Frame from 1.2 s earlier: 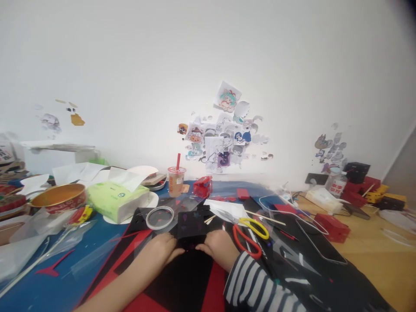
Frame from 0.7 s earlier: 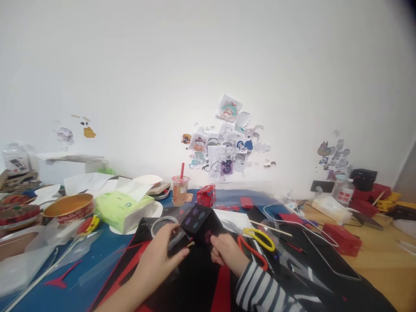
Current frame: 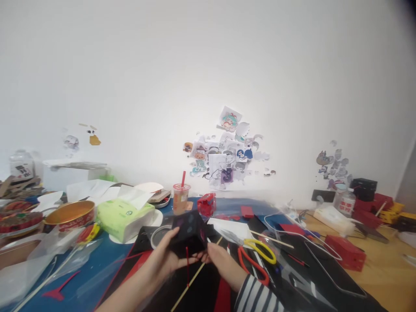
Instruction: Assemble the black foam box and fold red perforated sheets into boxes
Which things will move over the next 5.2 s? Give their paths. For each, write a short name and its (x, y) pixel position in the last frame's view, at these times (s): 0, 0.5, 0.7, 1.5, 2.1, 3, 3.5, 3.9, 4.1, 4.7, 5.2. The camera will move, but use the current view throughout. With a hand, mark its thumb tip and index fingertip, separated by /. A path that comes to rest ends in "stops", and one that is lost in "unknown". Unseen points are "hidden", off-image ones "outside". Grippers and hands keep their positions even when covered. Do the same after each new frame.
black foam box with red string: (189, 234) (156, 221) (154, 222) (174, 234) (179, 244) (200, 250) (204, 251) (202, 253) (201, 253) (199, 248) (198, 250)
wooden handle stick: (188, 285) (200, 238) (204, 232) (182, 290) stops
left hand: (182, 227)/(193, 231) (149, 219)/(154, 212) (145, 220)/(156, 217) (165, 224)/(185, 231) (173, 230)/(192, 246) (184, 258)/(183, 270) (182, 277)/(181, 278) (185, 267)/(181, 280) (185, 269)/(182, 282) (182, 248)/(180, 255) (181, 242)/(181, 251)
right hand: (206, 252)/(198, 261) (218, 249)/(214, 253) (216, 240)/(215, 247) (189, 241)/(187, 223) (193, 248)/(191, 235) (214, 257)/(222, 266) (216, 263)/(225, 272) (213, 269)/(221, 277) (213, 269)/(221, 276) (218, 247)/(217, 245) (211, 251)/(215, 257)

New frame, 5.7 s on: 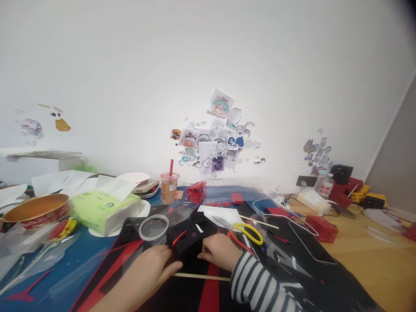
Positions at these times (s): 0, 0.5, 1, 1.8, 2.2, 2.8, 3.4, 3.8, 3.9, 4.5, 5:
black foam box with red string: (188, 238) (182, 236) (182, 232) (183, 236) (184, 238) (181, 240) (189, 241) (188, 241) (181, 238) (139, 212) (225, 167)
wooden handle stick: (198, 276) (198, 276) (198, 276) (198, 276) (198, 276) (198, 276) (198, 276) (198, 276) (198, 276) (203, 222) (229, 154)
left hand: (180, 258)/(170, 268) (173, 242)/(162, 262) (174, 247)/(165, 241) (176, 251)/(177, 221) (173, 252)/(171, 221) (172, 254)/(178, 232) (164, 261)/(186, 246) (168, 259)/(183, 241) (171, 252)/(172, 229) (121, 212)/(132, 201) (138, 215)/(147, 214)
right hand: (198, 258)/(203, 254) (197, 241)/(200, 250) (198, 240)/(202, 253) (192, 243)/(199, 253) (208, 231)/(212, 247) (201, 241)/(208, 254) (208, 242)/(202, 239) (206, 239)/(204, 222) (203, 240)/(203, 220) (216, 226)/(216, 232) (242, 166)/(238, 166)

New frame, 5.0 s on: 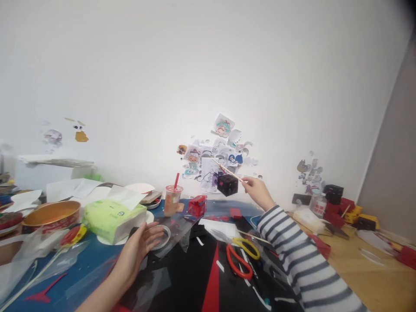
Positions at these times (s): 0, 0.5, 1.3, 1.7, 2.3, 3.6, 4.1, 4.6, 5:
black foam box with red string: (228, 184) (192, 231) (195, 229) (201, 189) (224, 200) (181, 238) (180, 245) (212, 205) (211, 208)
wooden handle stick: (233, 174) (214, 183) (223, 180) (229, 152) (242, 170) (219, 180) (224, 177) (229, 177) (231, 178)
left hand: (151, 223)/(158, 223) (181, 205)/(179, 191) (205, 176)/(204, 168) (175, 169)/(181, 173) (166, 215)/(167, 212) (174, 232)/(193, 232) (153, 231)/(175, 227) (147, 215)/(165, 210) (150, 215)/(164, 215)
right hand: (243, 183)/(239, 183) (238, 188)/(234, 189) (243, 183)/(241, 188) (250, 163)/(246, 167) (258, 178)/(255, 180) (243, 193)/(239, 194) (251, 193)/(246, 193) (250, 188)/(246, 188) (249, 187)/(245, 189)

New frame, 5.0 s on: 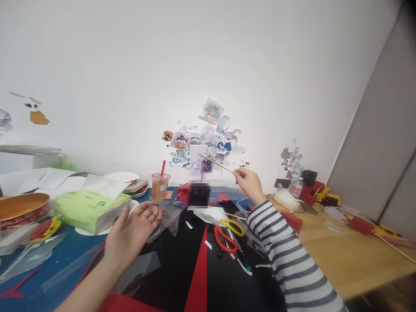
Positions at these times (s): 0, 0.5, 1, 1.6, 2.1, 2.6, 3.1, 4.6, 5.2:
black foam box with red string: (199, 194) (191, 192) (167, 210) (137, 204) (133, 184) (137, 190) stops
wooden handle stick: (218, 165) (210, 168) (177, 189) (148, 202) (125, 173) (117, 230) (119, 228) stops
scissors with red and yellow handles: (228, 234) (228, 234) (228, 234) (228, 234) (228, 234) (228, 234) (225, 233) (206, 254) (206, 254)
white paper sheet: (209, 215) (209, 215) (209, 215) (209, 215) (209, 215) (209, 215) (209, 215) (207, 213) (178, 222)
left hand: (131, 204)/(148, 203) (131, 204)/(141, 206) (169, 216)/(173, 212) (156, 185)/(152, 196) (135, 174)/(132, 179) (131, 197)/(123, 200) (172, 232)/(173, 228) (164, 226)/(165, 226) (174, 228)/(179, 216)
right hand: (236, 173)/(232, 175) (229, 178)/(226, 181) (194, 204)/(189, 206) (184, 228)/(181, 226) (185, 234)/(183, 228) (187, 236)/(181, 233) (224, 236)/(222, 225) (205, 234)/(207, 218) (181, 235)/(174, 235)

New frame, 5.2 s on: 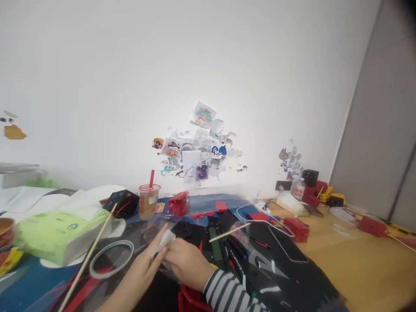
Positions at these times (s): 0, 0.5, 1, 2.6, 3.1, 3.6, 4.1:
white paper sheet: (163, 243) (172, 275) (159, 277) (153, 274) (161, 273) (157, 276) hidden
flat black foam piece: (229, 219) (227, 220) (243, 200) (246, 217) (246, 217) (246, 217) hidden
small clear plastic piece: hidden hidden hidden (200, 217) (173, 247) (223, 208) hidden
left hand: (160, 249)/(168, 234) (161, 278)/(175, 258) (156, 276)/(168, 278) (161, 243)/(164, 253) (176, 259)/(178, 260) (167, 250)/(170, 263) (176, 264)/(176, 273)
right hand: (168, 258)/(159, 260) (229, 211)/(231, 209) (255, 203)/(254, 201) (202, 224)/(196, 217) (177, 242)/(179, 245) (229, 211)/(224, 206) (174, 265)/(168, 247)

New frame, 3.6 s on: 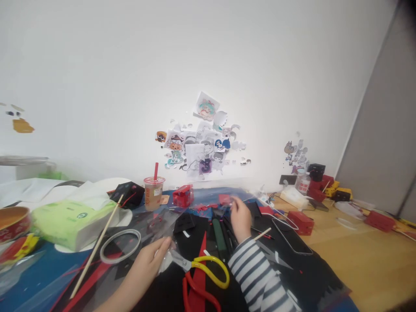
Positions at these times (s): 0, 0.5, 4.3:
white paper sheet: (162, 263) hidden (264, 224)
red perforated box: (300, 223) (300, 223) (236, 188)
left hand: (172, 239)/(175, 251) (181, 253)/(181, 261) (180, 243)/(184, 242)
right hand: (233, 203)/(228, 198) (179, 253)/(173, 237) (249, 186)/(251, 182)

